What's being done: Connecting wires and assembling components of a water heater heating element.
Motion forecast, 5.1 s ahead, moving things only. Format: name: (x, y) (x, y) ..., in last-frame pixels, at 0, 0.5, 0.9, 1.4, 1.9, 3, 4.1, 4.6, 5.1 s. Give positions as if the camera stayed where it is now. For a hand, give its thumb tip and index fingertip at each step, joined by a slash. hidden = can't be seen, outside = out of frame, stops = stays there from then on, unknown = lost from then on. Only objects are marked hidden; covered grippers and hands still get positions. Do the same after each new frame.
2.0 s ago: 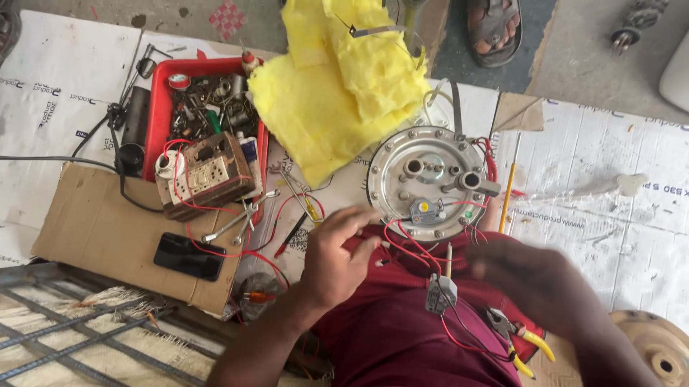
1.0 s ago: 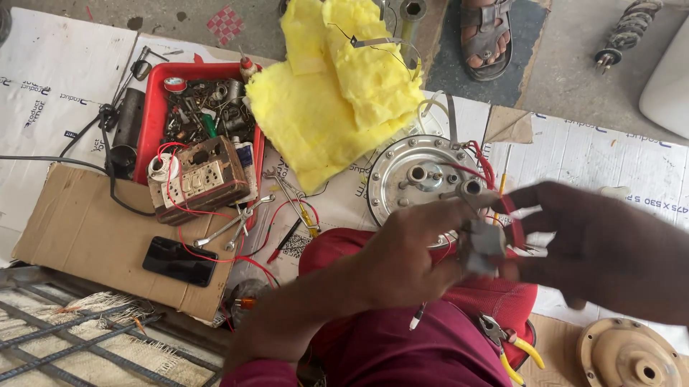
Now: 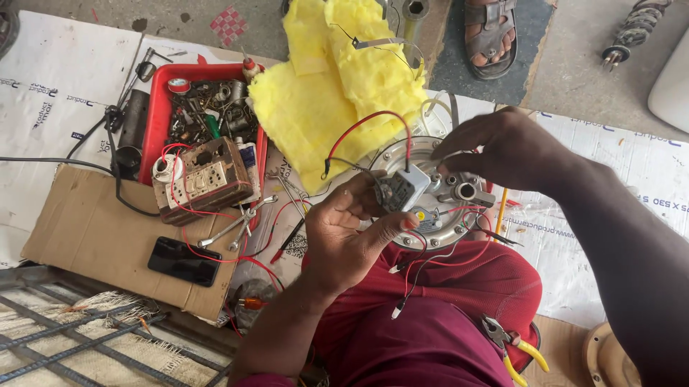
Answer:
grey stem thermostat with red and black wires: (405, 188) (444, 184) (432, 339) (411, 333) stops
yellow-handled screwdriver: (300, 212) (300, 212) (300, 212) (300, 212) (300, 212) (300, 212) (322, 225) (292, 247) (367, 239)
green-handled screwdriver: hidden hidden hidden hidden hidden (629, 242) (553, 219) (549, 235) (544, 256)
left hand: (408, 222)/(394, 178) (435, 228)/(422, 176) (389, 250)/(404, 229) (413, 235)/(413, 217) (414, 230)/(410, 209) (419, 242)/(413, 224) (337, 235)/(322, 244) (301, 252)/(297, 259) (363, 279)/(353, 253)
right hand: (446, 171)/(437, 156) (487, 164)/(489, 148) (536, 326)/(527, 310) (567, 265)/(557, 256) (513, 272)/(511, 264) (666, 192)/(657, 170) (569, 218)/(576, 202) (545, 282)/(565, 281) (636, 240)/(634, 231)

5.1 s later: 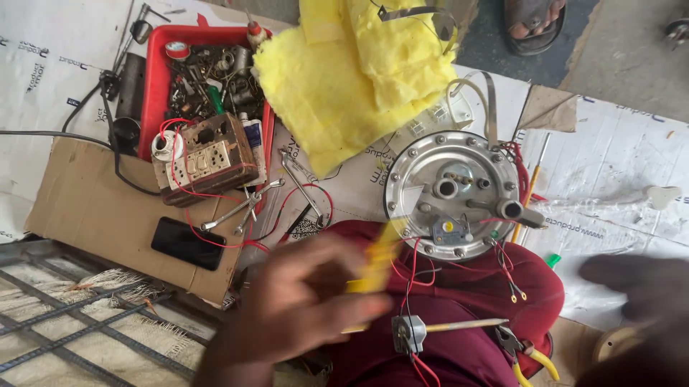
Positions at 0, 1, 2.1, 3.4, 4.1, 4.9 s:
grey stem thermostat with red and black wires: (408, 333) (408, 333) (408, 333) (408, 333) (432, 304) (573, 301)
yellow-handled screwdriver: (377, 260) (592, 238) (458, 261) (442, 279) hidden hidden
left hand: (372, 310)/(361, 278) (433, 251)/(431, 229) (428, 248)/(429, 231) (412, 248)/(421, 233) (392, 249)/(396, 240) (438, 251)/(435, 232)
right hand: (655, 258)/(654, 248) (574, 252)/(650, 207) (447, 264)/(465, 240) (456, 319)/(457, 285) (467, 346)/(459, 298) (608, 349)/(577, 290)

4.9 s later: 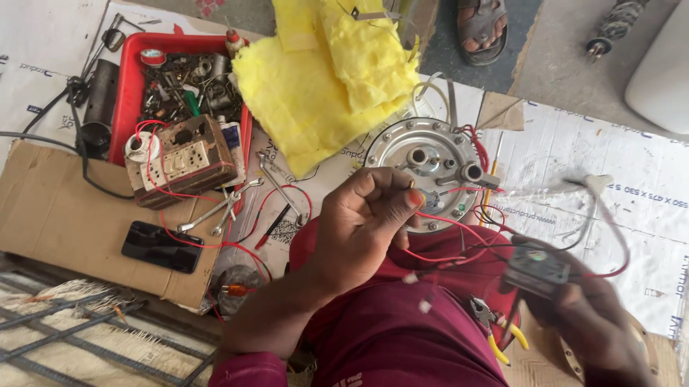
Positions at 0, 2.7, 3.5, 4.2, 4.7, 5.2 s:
grey stem thermostat with red and black wires: (535, 271) hidden (551, 134) (558, 135) (575, 126) (535, 138)
yellow-handled screwdriver: hidden hidden (555, 175) (553, 185) (564, 187) (552, 193)
left hand: (415, 198)/(412, 187) (424, 227)/(438, 209) (523, 376)/(534, 320) (517, 377)/(535, 322) (517, 371)/(536, 320) (510, 366)/(513, 296)

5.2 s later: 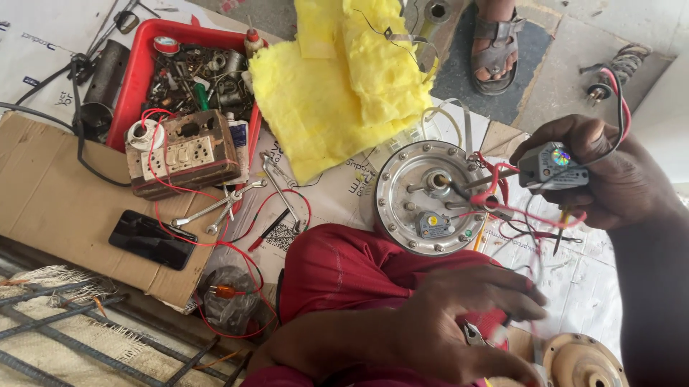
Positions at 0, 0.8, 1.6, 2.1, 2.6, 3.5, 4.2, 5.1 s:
grey stem thermostat with red and black wires: (552, 168) (520, 183) (506, 188) (500, 183) (493, 178) (499, 184) (514, 186) (517, 177)
yellow-handled screwdriver: (563, 221) (570, 234) (567, 230) (543, 197) (523, 205) hidden (520, 222) (538, 221)
left hand: outside/(529, 319) (465, 359)/(468, 262) (455, 338)/(458, 262) (446, 350)/(449, 250) (447, 348)/(461, 278) (462, 369)/(473, 322) (486, 384)/(499, 351) (486, 380)/(506, 351)
right hand: (598, 132)/(537, 148) (552, 203)/(545, 169) (570, 204)/(561, 186) (540, 201)/(506, 156) (517, 194)/(492, 160) (506, 216)/(509, 172) (528, 214)/(530, 194) (533, 188)/(530, 166)

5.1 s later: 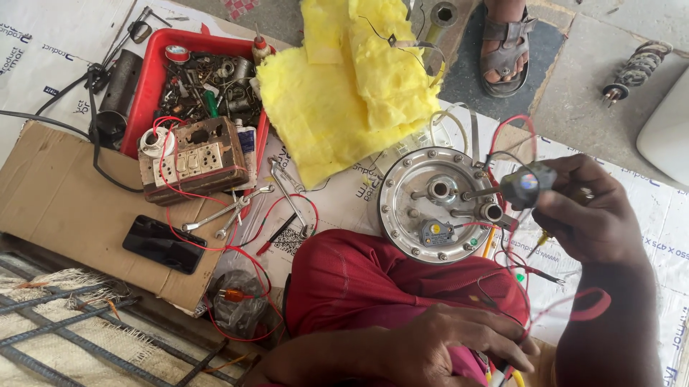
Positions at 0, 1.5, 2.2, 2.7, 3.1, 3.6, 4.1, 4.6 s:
grey stem thermostat with red and black wires: (526, 185) (513, 188) (532, 189) (509, 189) (505, 190) (490, 186) (484, 194) (476, 197)
yellow-handled screwdriver: (548, 231) (526, 238) (529, 246) (516, 248) (511, 254) (502, 257) (508, 261) (539, 249)
left hand: outside/(512, 366) (447, 216)/(439, 186) (471, 175)/(469, 162) (450, 160)/(446, 154) (463, 174)/(460, 168) (483, 190)/(435, 183) (460, 179)/(447, 176) (459, 174)/(440, 177)
right hand: (543, 197)/(540, 173) (514, 200)/(515, 182) (535, 204)/(536, 193) (531, 201)/(526, 198) (524, 201)/(519, 197) (508, 196)/(502, 192) (497, 205)/(493, 201) (502, 193)/(509, 192)

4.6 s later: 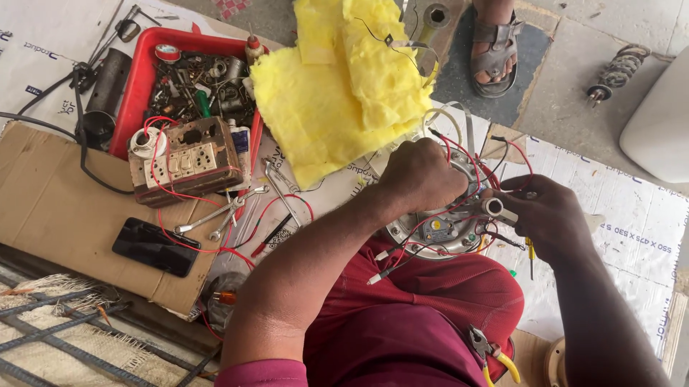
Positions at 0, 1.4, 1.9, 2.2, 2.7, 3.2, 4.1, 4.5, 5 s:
grey stem thermostat with red and black wires: (469, 198) (483, 187) stops
yellow-handled screwdriver: (531, 247) (524, 217) (539, 204) (508, 162) (490, 162) (501, 154) (481, 156) (473, 157) (579, 200)
left hand: (452, 176)/(434, 179) (470, 188)/(453, 186) (494, 192)/(473, 190) (475, 213)/(465, 206) (436, 220)/(440, 214) (411, 205)/(417, 193) (439, 260)/(438, 249) (418, 245)/(408, 216) (387, 207)/(392, 196)
right hand: (495, 194)/(501, 192) (496, 176)/(497, 160) (514, 159)/(505, 150) (482, 167)/(472, 162) (468, 181)/(460, 167) (475, 170)/(469, 159) (465, 174)/(460, 170) (459, 181)/(454, 175) (579, 178)/(602, 108)

